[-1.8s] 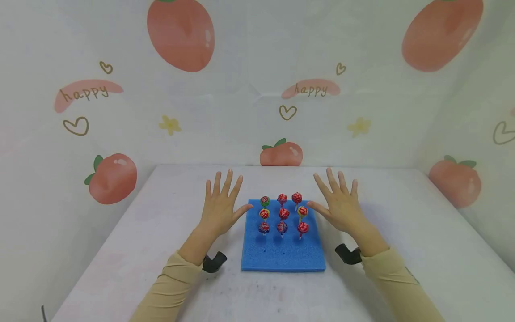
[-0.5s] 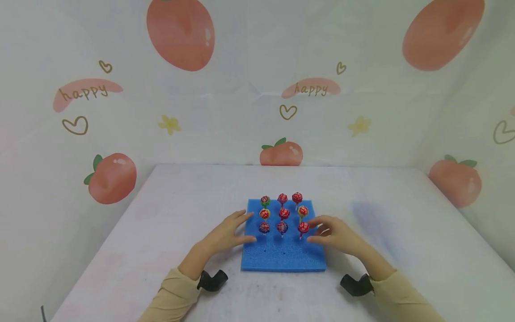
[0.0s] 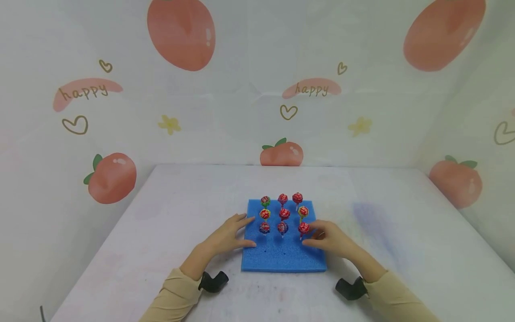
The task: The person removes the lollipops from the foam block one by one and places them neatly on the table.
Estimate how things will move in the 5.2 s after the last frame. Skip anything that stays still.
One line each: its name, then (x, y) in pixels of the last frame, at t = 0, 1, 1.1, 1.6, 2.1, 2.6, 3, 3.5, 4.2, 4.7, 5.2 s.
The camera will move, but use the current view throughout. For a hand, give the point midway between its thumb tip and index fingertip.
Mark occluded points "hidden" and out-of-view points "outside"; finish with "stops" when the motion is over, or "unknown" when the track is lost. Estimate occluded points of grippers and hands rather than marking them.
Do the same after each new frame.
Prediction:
red-wrapped lollipop: (304, 228) (305, 230) (305, 230) (307, 227) (313, 222) (324, 218) (328, 215) (328, 214) (321, 216) stops
right hand: (301, 241) (299, 239) (299, 239) (301, 236) (306, 230) (317, 227) (321, 224) (322, 226) (319, 232) stops

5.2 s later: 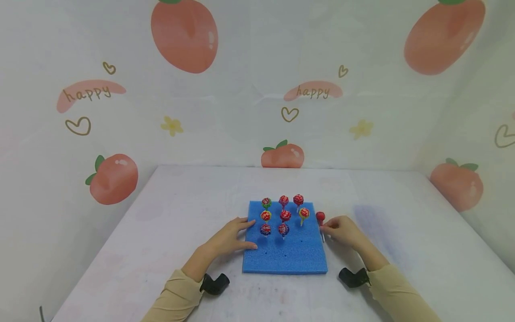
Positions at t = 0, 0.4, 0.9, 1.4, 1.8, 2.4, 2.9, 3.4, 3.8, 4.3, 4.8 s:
yellow and red lollipop: (304, 214) (304, 214) (304, 214) (304, 214) (304, 214) (304, 215) (304, 214) (306, 210) (309, 207) (317, 206) (324, 206)
right hand: (321, 233) (320, 234) (321, 225) (307, 221) (303, 223) (302, 223) (302, 223) (303, 219) (305, 215) (312, 215) (320, 214)

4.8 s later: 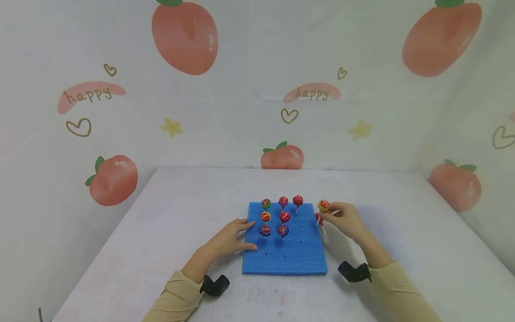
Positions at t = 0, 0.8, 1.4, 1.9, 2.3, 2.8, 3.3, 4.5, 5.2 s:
yellow and red lollipop: (323, 207) (336, 206) (337, 210) (333, 213) (332, 213) (330, 215) (328, 217) (328, 217) hidden
right hand: (320, 215) (333, 217) (335, 222) (333, 225) (332, 227) (331, 229) (330, 230) (333, 222) (316, 212)

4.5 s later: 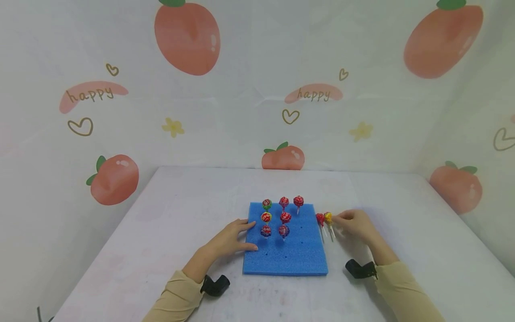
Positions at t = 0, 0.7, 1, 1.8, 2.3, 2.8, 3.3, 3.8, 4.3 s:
red-wrapped lollipop: (299, 201) (299, 201) (299, 201) (299, 201) (298, 203) (300, 199) (305, 199) (311, 200) (319, 202)
right hand: (333, 223) (317, 213) (308, 211) (298, 210) (297, 210) (296, 206) (302, 207) (308, 209) (316, 211)

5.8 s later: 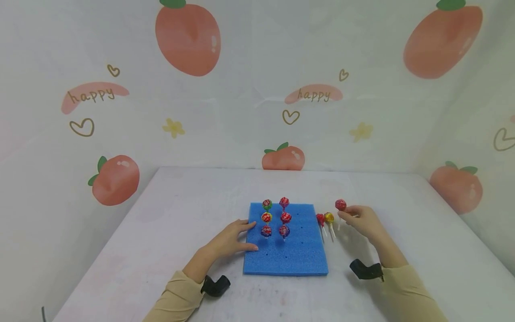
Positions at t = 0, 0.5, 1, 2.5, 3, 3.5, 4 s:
red-wrapped lollipop: (340, 206) (343, 209) (343, 212) (338, 218) stops
right hand: (340, 214) (343, 219) (343, 222) (343, 228) stops

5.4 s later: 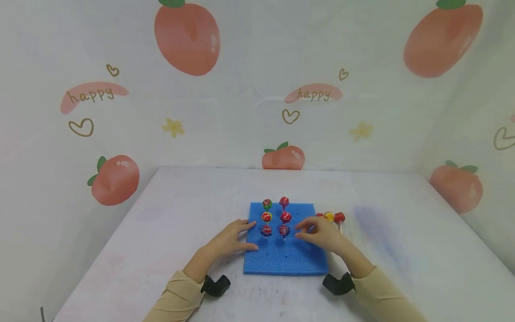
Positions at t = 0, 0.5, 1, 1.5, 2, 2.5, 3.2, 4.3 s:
purple-wrapped lollipop: (284, 231) (284, 231) (283, 231) (285, 228) (288, 225) (295, 219) (307, 213) (333, 206)
right hand: (294, 235) (283, 240) (281, 240) (281, 237) (284, 233) (291, 231) (302, 226) (328, 220)

